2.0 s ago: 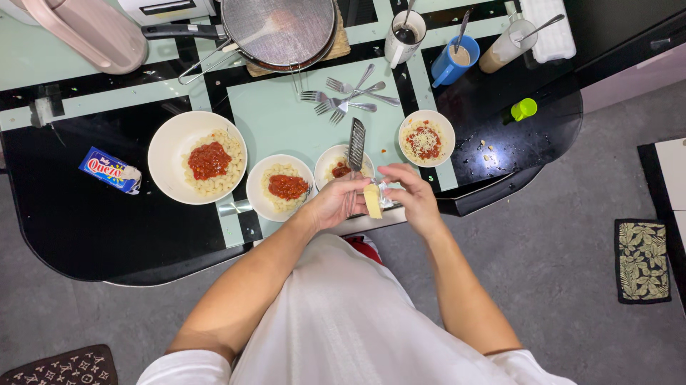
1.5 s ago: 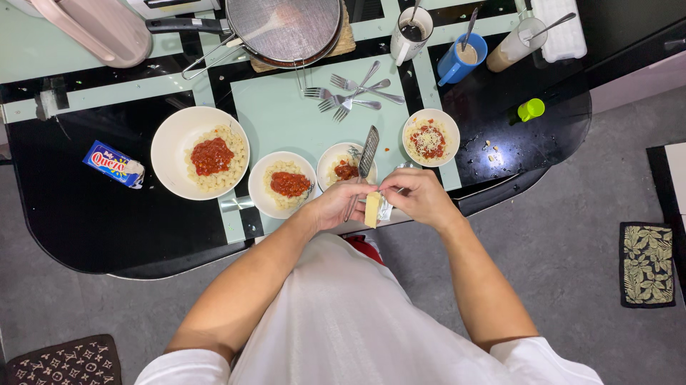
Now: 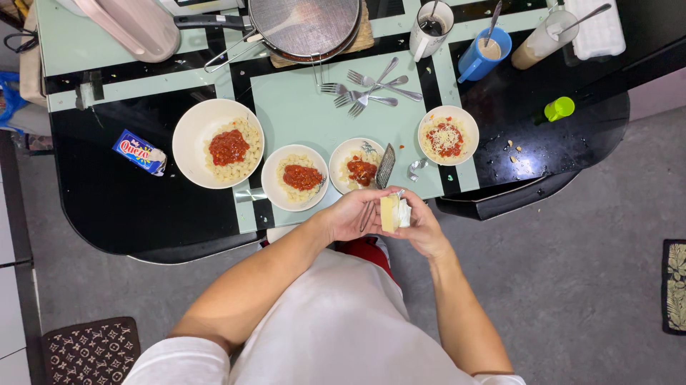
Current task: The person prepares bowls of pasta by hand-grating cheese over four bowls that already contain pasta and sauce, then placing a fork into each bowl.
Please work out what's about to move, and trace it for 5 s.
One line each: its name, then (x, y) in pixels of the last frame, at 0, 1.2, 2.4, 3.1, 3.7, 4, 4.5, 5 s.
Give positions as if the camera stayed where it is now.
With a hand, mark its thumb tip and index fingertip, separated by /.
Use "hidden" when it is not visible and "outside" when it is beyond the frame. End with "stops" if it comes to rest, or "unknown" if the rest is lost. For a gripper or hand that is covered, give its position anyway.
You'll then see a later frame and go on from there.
metal hand grater: (385, 171) (352, 186) (349, 185) (345, 178) (356, 179) (355, 182) (366, 176) (359, 176)
cheese block in foil: (393, 213) (352, 193) (355, 164) (359, 163) (364, 179) (360, 180) (389, 182) (367, 180)
left hand: (389, 188)/(405, 205) (350, 211)/(355, 219) (348, 207)/(349, 216) (342, 200)/(346, 206) (350, 203)/(353, 210) (355, 203)/(357, 210) (352, 199)/(350, 205) (344, 199)/(345, 208)
right hand: (393, 233)/(390, 189) (353, 198)/(359, 170) (354, 167)/(364, 145) (352, 170)/(362, 149) (365, 181)/(379, 157) (367, 183)/(379, 161) (389, 186)/(407, 167) (361, 184)/(380, 165)

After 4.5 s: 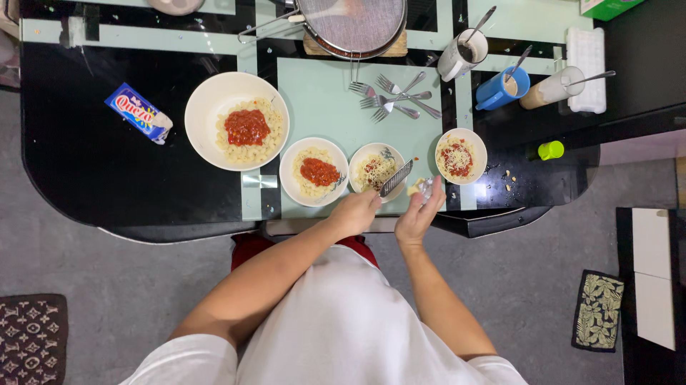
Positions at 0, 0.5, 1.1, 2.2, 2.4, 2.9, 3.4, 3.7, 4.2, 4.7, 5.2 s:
metal hand grater: (394, 180) (388, 178) (325, 177) (320, 176) (331, 174) (336, 185) (334, 190) (336, 188) (296, 145) (266, 138) (273, 141)
cheese block in foil: (420, 189) (403, 184) (332, 170) (332, 165) (339, 178) (352, 185) (341, 183) (348, 188) (279, 148) (274, 129) (272, 137)
left hand: (378, 199)/(373, 204) (371, 198)/(367, 206) (312, 196)/(310, 206) (311, 190)/(310, 199) (312, 192)/(311, 203) (315, 201)/(314, 212) (318, 207)/(316, 213) (314, 203)/(312, 210) (275, 169)/(280, 183) (249, 157)/(253, 170) (259, 163)/(258, 173)
right hand: (422, 193)/(439, 178) (398, 187)/(417, 172) (330, 173)/(343, 154) (327, 167)/(344, 151) (331, 177)/(351, 158) (347, 180)/(363, 167) (341, 192)/(362, 179) (340, 192)/(362, 181) (275, 157)/(293, 136) (267, 138)/(285, 120) (259, 147)/(275, 130)

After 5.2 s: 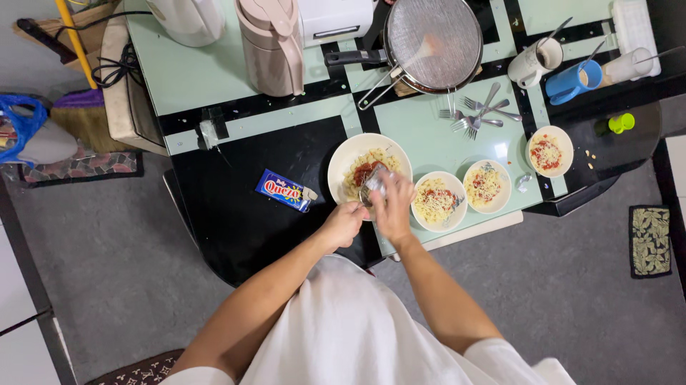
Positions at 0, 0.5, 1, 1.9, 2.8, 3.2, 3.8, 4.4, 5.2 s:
metal hand grater: (372, 184) (365, 182) (366, 180) (367, 188) (371, 193) (368, 184) (350, 177) (339, 174) (352, 189)
cheese block in foil: (377, 183) (369, 173) (372, 171) (372, 181) (375, 187) (394, 183) (392, 166) (409, 158) (356, 174)
left hand: (365, 207)/(367, 217) (365, 201)/(368, 212) (366, 198)/(369, 207) (366, 210)/(371, 219) (371, 213)/(374, 222) (365, 212)/(368, 222) (347, 203)/(353, 211) (337, 200)/(345, 208) (357, 211)/(356, 219)
right hand: (369, 196)/(376, 175) (366, 185)/(370, 164) (367, 180)/(371, 161) (376, 192)/(379, 171) (381, 193)/(391, 172) (387, 189)/(400, 168) (380, 175)/(394, 154) (404, 166)/(414, 146) (356, 186)/(351, 168)

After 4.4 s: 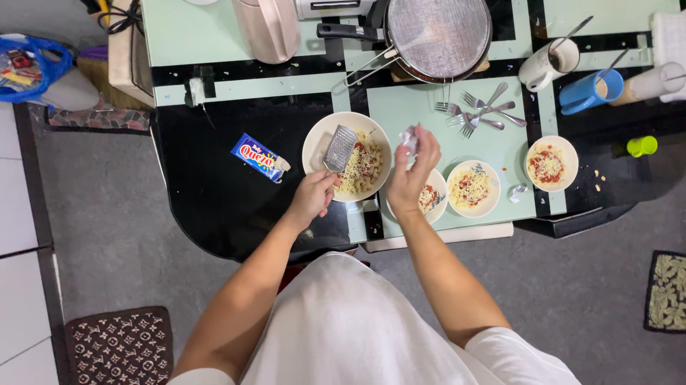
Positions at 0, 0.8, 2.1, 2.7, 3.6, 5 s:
metal hand grater: (340, 150) (351, 169) (347, 160) (408, 163) (540, 195) (399, 137)
cheese block in foil: (408, 143) (357, 153) (362, 156) (462, 171) (521, 218) (406, 171)
left hand: (332, 175)/(339, 185) (351, 191)/(349, 200) (345, 188)/(342, 199) (407, 195)/(399, 193) (527, 235)/(516, 225) (409, 181)/(396, 178)
right hand: (401, 150)/(417, 132) (354, 166)/(353, 146) (352, 173)/(364, 150) (476, 168)/(452, 170) (526, 207)/(509, 217) (423, 159)/(424, 137)

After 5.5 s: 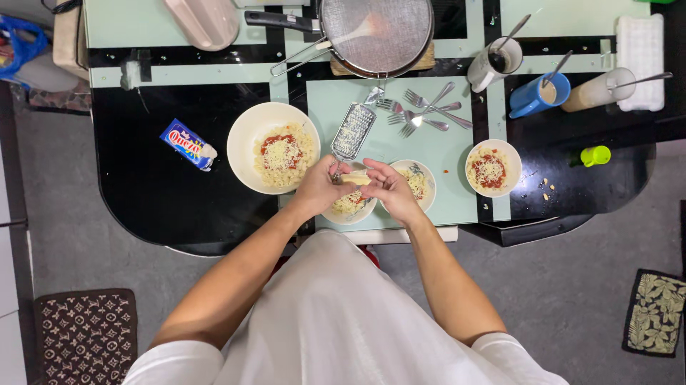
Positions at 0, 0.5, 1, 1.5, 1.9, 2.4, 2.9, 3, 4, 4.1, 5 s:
metal hand grater: (353, 133) (347, 128) (346, 132) (348, 138) (356, 130) (375, 130) (380, 132) (378, 134) (374, 135) (377, 134) (379, 143)
cheese block in foil: (356, 179) (377, 171) (380, 173) (385, 175) (394, 167) (407, 172) (409, 176) (410, 177) (411, 177) (412, 178) (416, 182)
metal fork: (436, 109) (436, 109) (437, 109) (432, 108) (447, 123) (432, 186) (431, 191) stops
left hand: (354, 187)/(342, 175) (376, 181)/(353, 170) (377, 181)/(358, 173) (385, 178)/(368, 173) (392, 170)/(372, 167) (407, 173)/(383, 168) (410, 178)/(393, 169) (410, 179)/(389, 175) (410, 179)/(387, 176) (412, 180)/(389, 176) (416, 180)/(392, 179)
right hand: (364, 190)/(363, 162) (386, 183)/(385, 158) (452, 126)/(454, 117) (449, 124)/(448, 112) (456, 131)/(456, 121) (454, 207)/(452, 194) (453, 214)/(451, 196) (455, 217)/(451, 195) (450, 219)/(446, 193) (450, 219)/(445, 192) (450, 213)/(447, 197)

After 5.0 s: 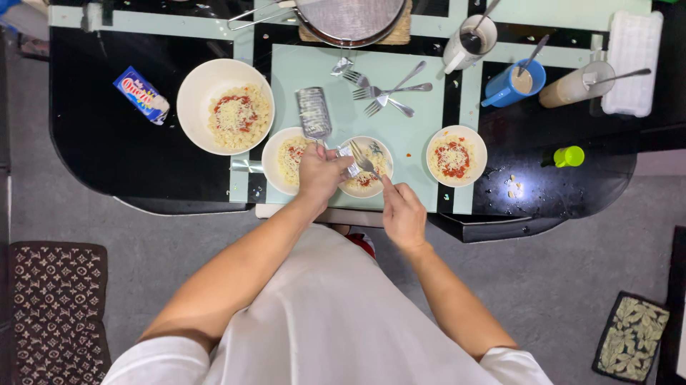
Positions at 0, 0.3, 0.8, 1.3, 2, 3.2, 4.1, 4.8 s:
metal hand grater: (313, 113) (307, 115) (308, 120) (334, 126) (334, 119) (261, 139) (185, 135) (200, 143)
cheese block in foil: (350, 158) (342, 160) (335, 169) (360, 167) (362, 158) (290, 183) (224, 175) (232, 185)
metal fork: (373, 171) (383, 176) (379, 157) (387, 177) (390, 171) (398, 159) stops
metal fork: (392, 91) (392, 91) (392, 91) (392, 91) (392, 91) (380, 90) (341, 90) (287, 116)
left hand: (350, 156)/(326, 152) (344, 157)/(327, 149) (337, 167)/(318, 157) (363, 162)/(350, 153) (363, 153)/(349, 145) (293, 186)/(274, 179) (223, 177)/(200, 175) (230, 188)/(216, 178)
right hand: (386, 194)/(384, 178) (388, 184)/(385, 174) (393, 167)/(388, 159) (395, 183)/(390, 177) (403, 178)/(398, 174) (398, 94)/(392, 86) (342, 97)/(346, 95) (350, 92)/(350, 91)

